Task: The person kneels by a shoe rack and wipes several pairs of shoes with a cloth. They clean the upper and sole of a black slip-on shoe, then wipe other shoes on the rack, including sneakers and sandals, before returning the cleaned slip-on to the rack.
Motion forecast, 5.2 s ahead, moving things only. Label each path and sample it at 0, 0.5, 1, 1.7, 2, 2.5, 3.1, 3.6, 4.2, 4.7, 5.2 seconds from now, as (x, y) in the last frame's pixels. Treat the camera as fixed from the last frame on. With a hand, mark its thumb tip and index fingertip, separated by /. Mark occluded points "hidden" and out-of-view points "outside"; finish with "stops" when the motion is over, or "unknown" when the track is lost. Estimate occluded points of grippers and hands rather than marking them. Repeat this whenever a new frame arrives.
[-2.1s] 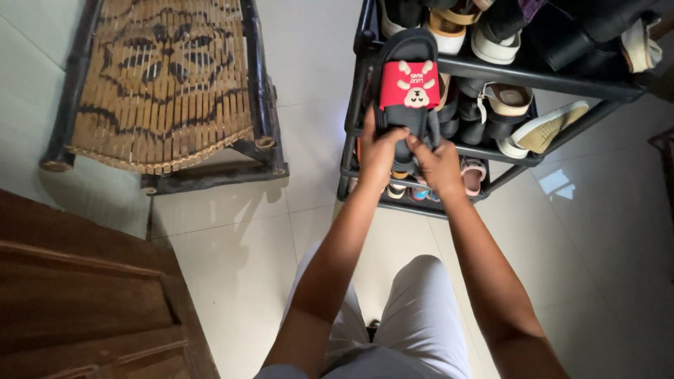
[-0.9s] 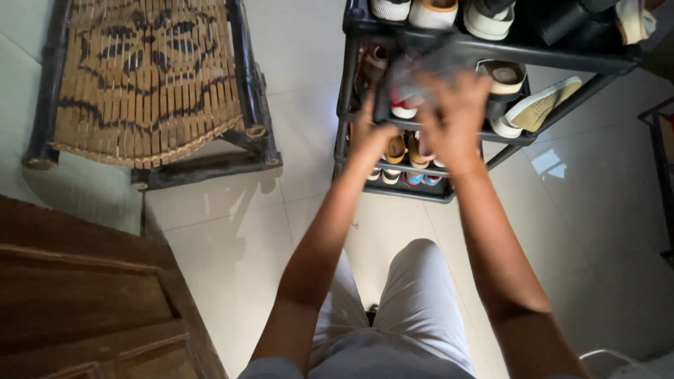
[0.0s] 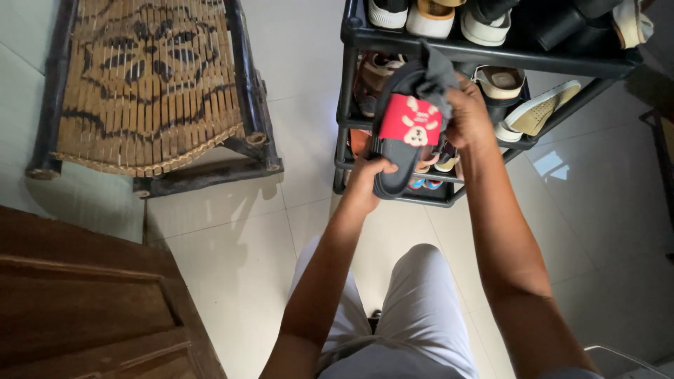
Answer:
black slide sandal with red bear strap: (406, 128) (387, 132) (473, 126) (550, 95) (554, 96) (544, 106) (548, 106) hidden hidden (548, 85) (548, 85)
gray cleaning cloth: (438, 76) (424, 80) (482, 196) (556, 125) (563, 110) (576, 100) (584, 83) outside outside (458, 18) (560, 50)
left hand: (393, 167)/(392, 142) (390, 153)/(376, 145) (475, 164)/(453, 148) (272, 272)/(268, 272) unknown
right hand: (428, 95)/(429, 85) (410, 109)/(406, 114) (478, 183)/(479, 181) (561, 112)/(567, 116) (567, 103)/(572, 104) (561, 95)/(571, 101) (563, 82)/(571, 102) outside outside (465, 47)/(463, 44) (557, 83)/(565, 61)

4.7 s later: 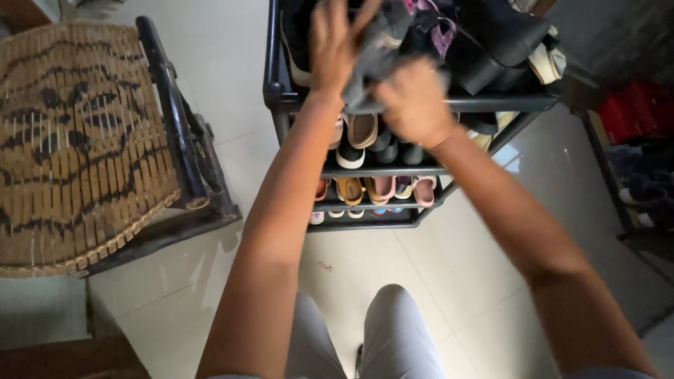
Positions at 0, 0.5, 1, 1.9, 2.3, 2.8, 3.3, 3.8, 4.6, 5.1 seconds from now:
gray cleaning cloth: (374, 72) (476, 91) (375, 98) (372, 92) (347, 94) (330, 100) (336, 95) (394, 101) (354, 99) (360, 97)
left hand: (376, 36)/outside (346, 55)/(327, 15) (345, 55)/(325, 17) (318, 42)/(303, 21) (314, 45)/(307, 25) (310, 42)/(300, 20) (308, 44)/(302, 24) (308, 51)/(306, 30) (304, 52)/(302, 31) (305, 53)/(300, 30)
right hand: (386, 97)/(383, 95) (480, 122)/(482, 102) (391, 117)/(387, 91) (385, 119)/(386, 109) (360, 119)/(359, 93) (338, 116)/(333, 94) (350, 112)/(348, 104) (405, 122)/(400, 94) (368, 110)/(354, 94) (376, 116)/(363, 93)

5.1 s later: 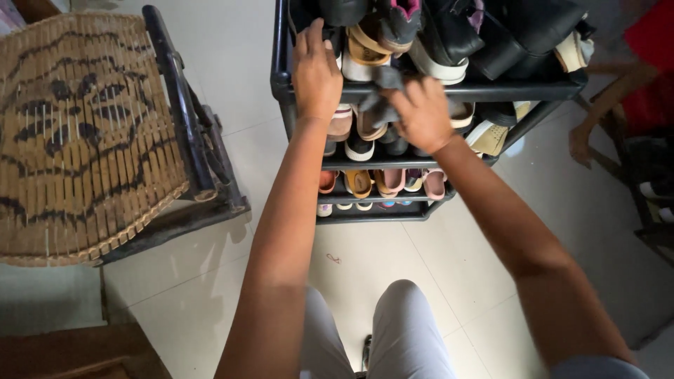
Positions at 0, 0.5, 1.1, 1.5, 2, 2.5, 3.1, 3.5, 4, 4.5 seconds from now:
gray cleaning cloth: (383, 93) (419, 96) (413, 95) (343, 93) (361, 91) (380, 96) (363, 94) (403, 98) (393, 102) (401, 98)
right hand: (399, 113)/(386, 88) (428, 115)/(424, 85) (422, 122)/(427, 96) (339, 112)/(347, 94) (374, 113)/(370, 93) (400, 113)/(390, 92) (379, 103)/(372, 94) (409, 115)/(408, 91) (407, 116)/(407, 100) (407, 122)/(407, 90)

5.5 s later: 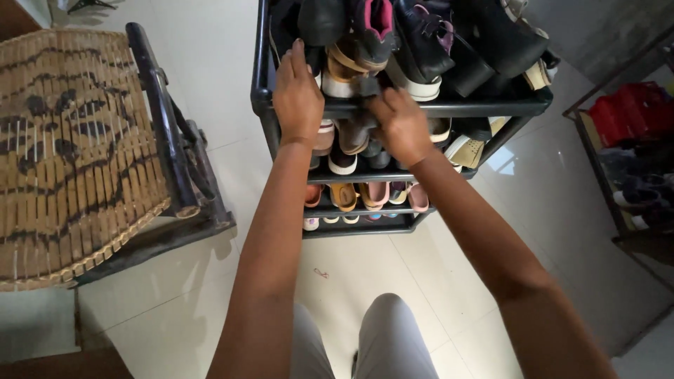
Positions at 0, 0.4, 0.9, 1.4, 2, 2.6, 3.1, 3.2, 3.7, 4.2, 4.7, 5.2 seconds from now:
gray cleaning cloth: (364, 106) (383, 111) (346, 110) (340, 109) (358, 108) (379, 109) (442, 29) (426, 24) outside (257, 116) (277, 108) (288, 181)
black plastic tiered shoe rack: (388, 121) (388, 121) (388, 121) (388, 121) (388, 121) (388, 121) (388, 121) (388, 121) (388, 121) (388, 121) (393, 98) (392, 129)
left hand: (304, 65)/(300, 42) (305, 65)/(301, 42) (303, 69)/(301, 42) (305, 66)/(301, 41) (309, 68)/(305, 42) (324, 106)/(305, 40) (393, 26)/outside (391, 47)/(372, 8) (290, 106)/(252, 84) (288, 103)/(259, 109) (293, 109)/(277, 114) (318, 199)/(302, 213)
right hand: (377, 125)/(370, 102) (393, 131)/(394, 109) (362, 124)/(354, 106) (347, 121)/(347, 110) (368, 121)/(364, 110) (387, 138)/(382, 113) (455, 46)/(455, 8) (439, 57)/(436, 29) outside (258, 102)/(258, 112) (282, 88)/(275, 106) (283, 159)/(280, 170)

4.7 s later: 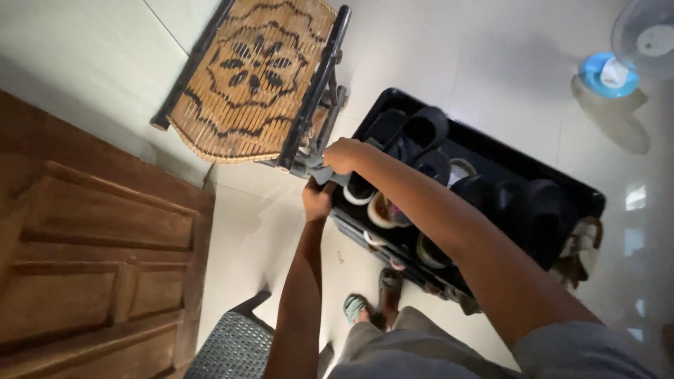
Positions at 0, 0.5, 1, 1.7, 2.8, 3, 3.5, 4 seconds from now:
gray cleaning cloth: (324, 172) (285, 225) (246, 334) (198, 353) (232, 301) (259, 259) (255, 295) (291, 198)
black plastic tiered shoe rack: (458, 200) (423, 226) (367, 251) (344, 279) (330, 299) (337, 300) (337, 321) (337, 321)
left hand: (334, 178)/(327, 172) (292, 247)/(284, 244) (268, 369)/(255, 369) outside outside outside (275, 352)/(236, 358) (328, 264)/(298, 255)
right hand: (335, 164)/(327, 168) (291, 212)/(289, 214) (247, 322)/(244, 329) (206, 332)/(199, 348) (240, 290)/(236, 288) (271, 262)/(261, 264) (265, 289)/(246, 293) (299, 200)/(292, 193)

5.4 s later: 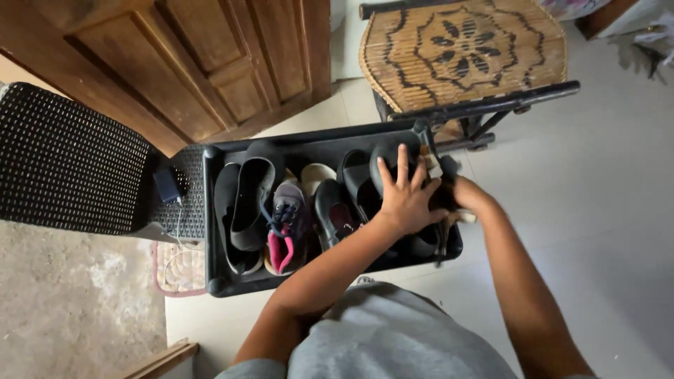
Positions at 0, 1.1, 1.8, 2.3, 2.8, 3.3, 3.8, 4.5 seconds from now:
gray cleaning cloth: (448, 174) (416, 119) (420, 128) (421, 155) (438, 179) (442, 164) (424, 124) (405, 118)
left hand: (447, 216)/(437, 182) (440, 206)/(433, 179) (437, 203)/(430, 183) (416, 212)/(404, 176) (409, 213)/(399, 187) (428, 191)/(402, 172) (429, 199)/(414, 159) (433, 197)/(416, 158)
right hand: (448, 159)/(458, 136) (414, 131)/(421, 107) (421, 136)/(428, 115) (430, 176)/(432, 162) (440, 208)/(437, 179) (434, 185)/(432, 158) (429, 123)/(435, 103) (404, 136)/(395, 120)

